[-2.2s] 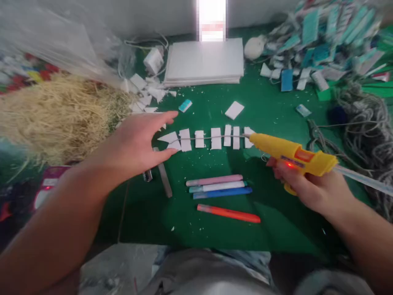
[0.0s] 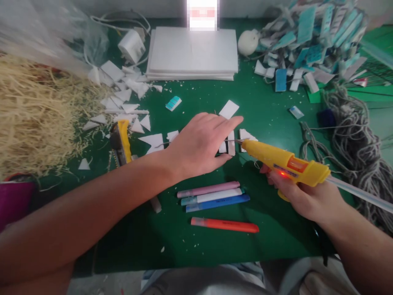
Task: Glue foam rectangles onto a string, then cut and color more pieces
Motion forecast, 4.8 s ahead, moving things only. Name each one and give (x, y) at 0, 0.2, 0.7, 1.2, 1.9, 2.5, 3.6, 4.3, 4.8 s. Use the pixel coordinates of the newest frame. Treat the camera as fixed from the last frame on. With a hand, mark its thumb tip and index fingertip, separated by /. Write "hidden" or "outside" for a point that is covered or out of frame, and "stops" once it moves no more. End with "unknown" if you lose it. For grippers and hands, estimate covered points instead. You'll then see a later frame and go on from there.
left hand: (228, 151)/(241, 122) (225, 144)/(246, 122) (225, 136)/(245, 121) (224, 134)/(248, 119) (226, 135)/(248, 120) (226, 134)/(250, 121) (227, 138)/(252, 123) (231, 148)/(250, 120) (232, 153)/(247, 117)
right hand: (266, 171)/(267, 181) (264, 171)/(272, 187) (262, 170)/(273, 187) (263, 170)/(274, 186) (262, 166)/(274, 189) stops

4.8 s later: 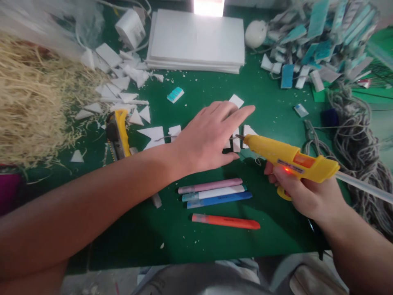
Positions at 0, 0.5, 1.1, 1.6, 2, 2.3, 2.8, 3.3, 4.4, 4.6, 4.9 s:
yellow hot glue gun: (291, 161) (278, 161) (282, 163) (279, 164) (279, 164) (279, 164) (278, 164) (278, 164) (278, 164) (279, 164) (283, 164)
gray string: (233, 137) (224, 138) (222, 139) (225, 140) (225, 139) (225, 138) (224, 138) (226, 139) stops
left hand: (235, 150)/(253, 113) (221, 143)/(241, 113) (219, 136)/(245, 117) (219, 131)/(244, 117) (223, 131)/(246, 114) (222, 131)/(245, 114) (219, 131)/(244, 117) (223, 131)/(247, 119) (225, 143)/(248, 122) (228, 147)/(247, 123) (227, 146)/(245, 122)
right hand: (267, 166)/(279, 189) (253, 167)/(268, 186) (258, 170)/(272, 190) (258, 168)/(273, 189) (259, 166)/(271, 189) (262, 167)/(269, 188) (258, 166)/(269, 188) (257, 166)/(272, 190) (260, 168)/(277, 190) (259, 168)/(274, 190) (257, 171)/(267, 188)

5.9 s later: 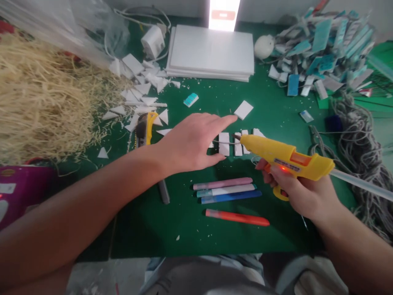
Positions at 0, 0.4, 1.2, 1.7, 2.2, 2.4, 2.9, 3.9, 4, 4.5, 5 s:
yellow hot glue gun: (287, 160) (275, 164) (271, 164) (272, 163) (273, 163) (271, 162) (271, 162) (273, 164) (273, 164) (261, 171) (261, 176)
left hand: (222, 152)/(234, 123) (215, 140)/(215, 140) (216, 137)/(213, 145) (219, 138)/(216, 145) (219, 141)/(216, 148) (218, 140)/(216, 147) (214, 141)/(217, 140) (224, 153)/(237, 129) (223, 151)/(235, 125) (263, 129)/(266, 126) (256, 146)/(265, 141)
right hand: (268, 164)/(258, 172) (258, 171)/(262, 190) (253, 167)/(264, 186) (251, 168)/(264, 187) (249, 167)/(265, 187) (250, 168)/(265, 189) (250, 166)/(264, 186) (255, 170)/(253, 179) (255, 170)/(256, 182) (256, 177)/(265, 189) (257, 179)/(264, 190)

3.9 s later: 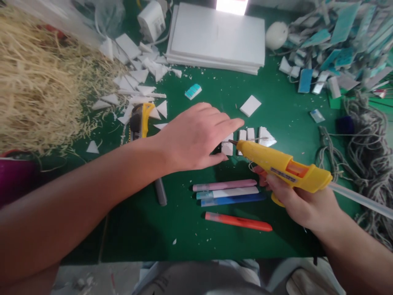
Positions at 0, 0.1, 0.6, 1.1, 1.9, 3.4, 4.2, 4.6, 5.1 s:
yellow hot glue gun: (285, 168) (285, 168) (270, 174) (269, 180) (269, 177) (277, 170) stops
gray string: (224, 142) (224, 142) (224, 142) (224, 142) (224, 142) (224, 142) (224, 142) (213, 149) (212, 148)
short white foam rectangle: (215, 141) (215, 141) (215, 141) (215, 141) (215, 141) (215, 141) (215, 141) (226, 142) (225, 142)
left hand: (228, 152)/(243, 126) (227, 151)/(242, 122) (272, 128)/(276, 124) (262, 146)/(272, 141) (296, 122)/(306, 119) (204, 151)/(215, 119) (212, 151)/(229, 123) (216, 150)/(225, 129) (195, 132)/(192, 140)
right hand: (263, 174)/(260, 183) (263, 174)/(263, 186) (263, 181)/(273, 195) (265, 184)/(272, 196) (264, 184)/(275, 196) (263, 176)/(264, 189) (264, 177)/(265, 192) (266, 176)/(265, 190) (264, 175)/(261, 188)

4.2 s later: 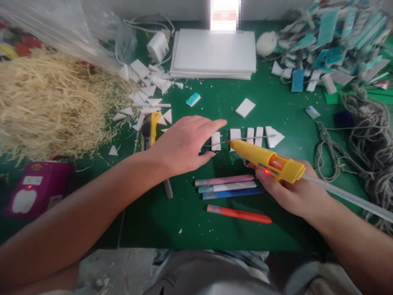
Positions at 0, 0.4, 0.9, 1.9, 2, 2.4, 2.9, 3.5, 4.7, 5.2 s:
left hand: (211, 149)/(224, 124) (214, 148)/(222, 130) (194, 133)/(193, 141) (178, 145)/(186, 123) (180, 145)/(188, 125) (183, 145)/(181, 142) (181, 138)/(179, 146) (188, 138)/(185, 134) (209, 144)/(225, 112) (219, 145)/(236, 119)

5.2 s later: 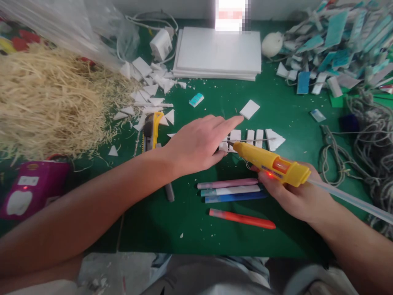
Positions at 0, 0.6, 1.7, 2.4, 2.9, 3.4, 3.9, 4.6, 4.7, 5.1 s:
yellow hot glue gun: (272, 165) (273, 165) (274, 168) (270, 166) (267, 162) (267, 162) (265, 161) stops
gray string: (226, 141) (226, 141) (226, 141) (226, 141) (226, 141) (226, 141) (214, 142) stops
left hand: (223, 147)/(241, 120) (197, 153)/(212, 118) (220, 154)/(239, 117) (183, 150)/(204, 112) (210, 142)/(226, 117) (213, 147)/(230, 118) (209, 137)/(232, 119) (211, 135)/(233, 117) (211, 134)/(234, 115) (211, 134)/(235, 114)
right hand: (259, 171)/(261, 185) (257, 172)/(259, 185) (260, 174)/(262, 187) (258, 171)/(261, 184) (255, 169)/(256, 181) (253, 166)/(259, 181) (250, 166)/(256, 181) stops

